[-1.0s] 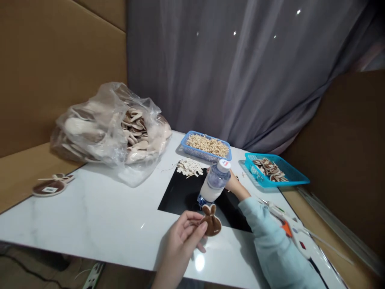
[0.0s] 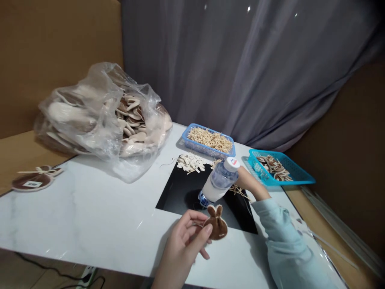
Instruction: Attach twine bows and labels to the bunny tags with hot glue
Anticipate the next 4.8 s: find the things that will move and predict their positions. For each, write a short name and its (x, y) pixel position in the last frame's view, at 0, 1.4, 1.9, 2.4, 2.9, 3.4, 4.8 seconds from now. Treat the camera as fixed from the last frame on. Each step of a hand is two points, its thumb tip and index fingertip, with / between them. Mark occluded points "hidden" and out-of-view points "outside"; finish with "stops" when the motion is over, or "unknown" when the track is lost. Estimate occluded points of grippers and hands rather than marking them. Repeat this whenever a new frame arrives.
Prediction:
left hand: (213, 223)/(207, 224) (214, 226)/(209, 224) (214, 225)/(209, 225) (213, 225)/(208, 223) (214, 229)/(209, 228) (214, 228)/(208, 228) (215, 231)/(207, 232)

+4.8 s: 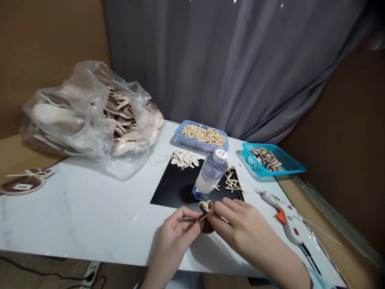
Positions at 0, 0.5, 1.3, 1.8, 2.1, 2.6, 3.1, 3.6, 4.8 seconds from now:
left hand: (206, 220)/(199, 222) (202, 218)/(197, 221) (200, 216)/(197, 219) (199, 216)/(196, 219) (199, 215)/(195, 218) stops
right hand: (211, 220)/(213, 223) (223, 223)/(223, 232) (246, 187)/(233, 185) (232, 179)/(224, 176) unknown

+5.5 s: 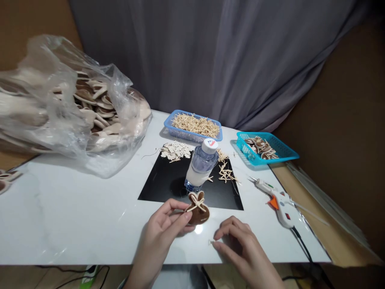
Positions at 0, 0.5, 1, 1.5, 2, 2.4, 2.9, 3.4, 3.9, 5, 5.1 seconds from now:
small white printed label: (211, 242) (208, 225) (203, 219) (203, 218) (203, 216) (203, 216) (210, 215) stops
left hand: (193, 209)/(187, 211) (192, 211)/(188, 211) (193, 210)/(189, 211) (189, 207)/(187, 210) (190, 211)/(185, 210) (189, 210)/(185, 210) (196, 219)/(194, 214) (199, 218)/(201, 224) (198, 219)/(198, 224) (206, 219)/(187, 206) (206, 217)/(187, 205)
right hand: (216, 240)/(215, 241) (215, 221)/(214, 225) (211, 216)/(209, 219) (209, 222)/(209, 211) (202, 216)/(200, 214) (204, 225)/(201, 211) (202, 220)/(204, 211) (204, 220)/(207, 214) (203, 222)/(206, 215) (212, 219)/(206, 218) (212, 219)/(207, 218)

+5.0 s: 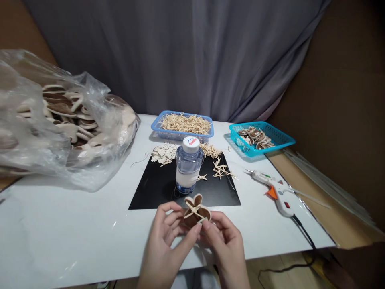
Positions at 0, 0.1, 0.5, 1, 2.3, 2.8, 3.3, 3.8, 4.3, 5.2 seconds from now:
brown felt bunny tag: (196, 214) (196, 212) (197, 213) (198, 214) (204, 241) (205, 240) (203, 177) (222, 145) (185, 181) (182, 193)
twine bow: (194, 209) (194, 208) (195, 209) (196, 209) (204, 237) (204, 235) (202, 174) (223, 141) (184, 177) (183, 185)
small white printed label: (202, 221) (202, 220) (203, 222) (203, 225) (209, 255) (209, 256) (211, 187) (224, 151) (190, 187) (187, 197)
clear plastic bottle with white cap: (188, 165) (188, 165) (188, 165) (188, 165) (188, 165) (188, 165) (188, 165) (185, 159) (187, 151) (187, 151)
left hand: (197, 221)/(178, 210) (198, 220)/(179, 209) (200, 220)/(180, 209) (201, 220)/(183, 210) (207, 242)/(204, 243) (198, 240)/(200, 228) (174, 169)/(175, 157) (190, 175)/(185, 154) (169, 170)/(174, 169) (179, 182)/(177, 186)
right hand: (203, 221)/(200, 220) (204, 221)/(200, 220) (203, 220)/(199, 221) (206, 220)/(200, 221) (209, 239)/(209, 240) (212, 238)/(211, 239) (212, 174)/(211, 174) (224, 144)/(222, 142) (190, 177)/(190, 178) (185, 181)/(187, 186)

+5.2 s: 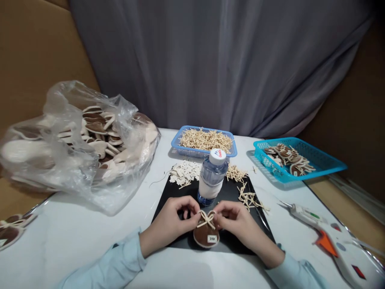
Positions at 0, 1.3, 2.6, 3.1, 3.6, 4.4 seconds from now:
brown felt bunny tag: (206, 231) (207, 214) (210, 216) (209, 210) (210, 211) (211, 217)
twine bow: (207, 219) (207, 208) (209, 209) (207, 203) (209, 205) (210, 212)
small white printed label: (212, 238) (208, 224) (213, 224) (212, 218) (213, 221) (214, 227)
left hand: (201, 215)/(199, 218) (206, 217)/(201, 201) (207, 212)/(197, 206) (204, 207)/(193, 204) (205, 211)/(194, 210) (208, 213)/(196, 208)
right hand: (210, 216)/(211, 220) (213, 212)/(211, 209) (212, 214)/(214, 216) (218, 205)/(212, 209) (210, 219)/(210, 221) (212, 216)/(216, 222)

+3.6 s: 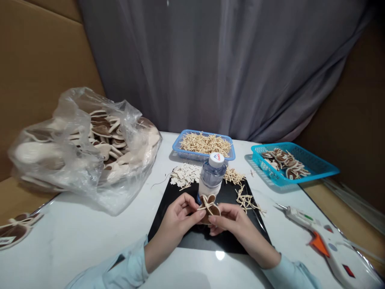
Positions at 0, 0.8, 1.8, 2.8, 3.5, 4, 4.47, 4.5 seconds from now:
left hand: (205, 210)/(194, 210) (207, 213)/(196, 209) (203, 208)/(193, 206) (205, 210)/(193, 207) (209, 222)/(206, 217) (212, 226)/(204, 223) (209, 224)/(203, 206) (209, 223)/(203, 206)
right hand: (209, 218)/(209, 221) (211, 215)/(214, 221) (208, 231)/(206, 222) (210, 220)/(212, 218) (215, 212)/(217, 214) (214, 218)/(218, 217) stops

